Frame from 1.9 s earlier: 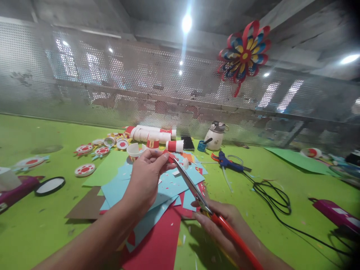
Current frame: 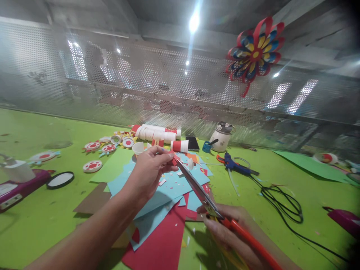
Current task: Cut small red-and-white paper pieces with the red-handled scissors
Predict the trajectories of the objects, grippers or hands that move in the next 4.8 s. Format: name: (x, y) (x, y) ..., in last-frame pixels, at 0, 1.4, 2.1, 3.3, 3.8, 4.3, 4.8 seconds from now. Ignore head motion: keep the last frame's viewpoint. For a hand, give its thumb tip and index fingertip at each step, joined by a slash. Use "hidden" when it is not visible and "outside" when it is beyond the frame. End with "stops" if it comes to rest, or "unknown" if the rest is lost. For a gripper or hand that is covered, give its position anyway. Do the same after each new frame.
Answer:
red-handled scissors: (215, 212) (211, 234) (215, 210) stops
right hand: (207, 220)/(200, 221) (205, 243)/(200, 244) (207, 218)/(200, 216) (205, 217)/(199, 216) (204, 218)/(198, 216) (205, 218)/(198, 216) (205, 219)/(204, 227)

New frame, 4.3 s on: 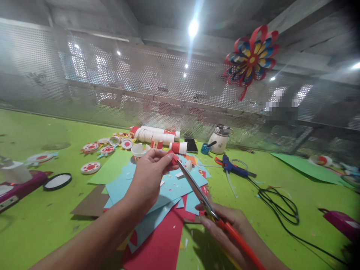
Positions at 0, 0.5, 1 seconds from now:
right hand: (203, 219)/(196, 218) (203, 220)/(202, 228) (206, 223)/(195, 218)

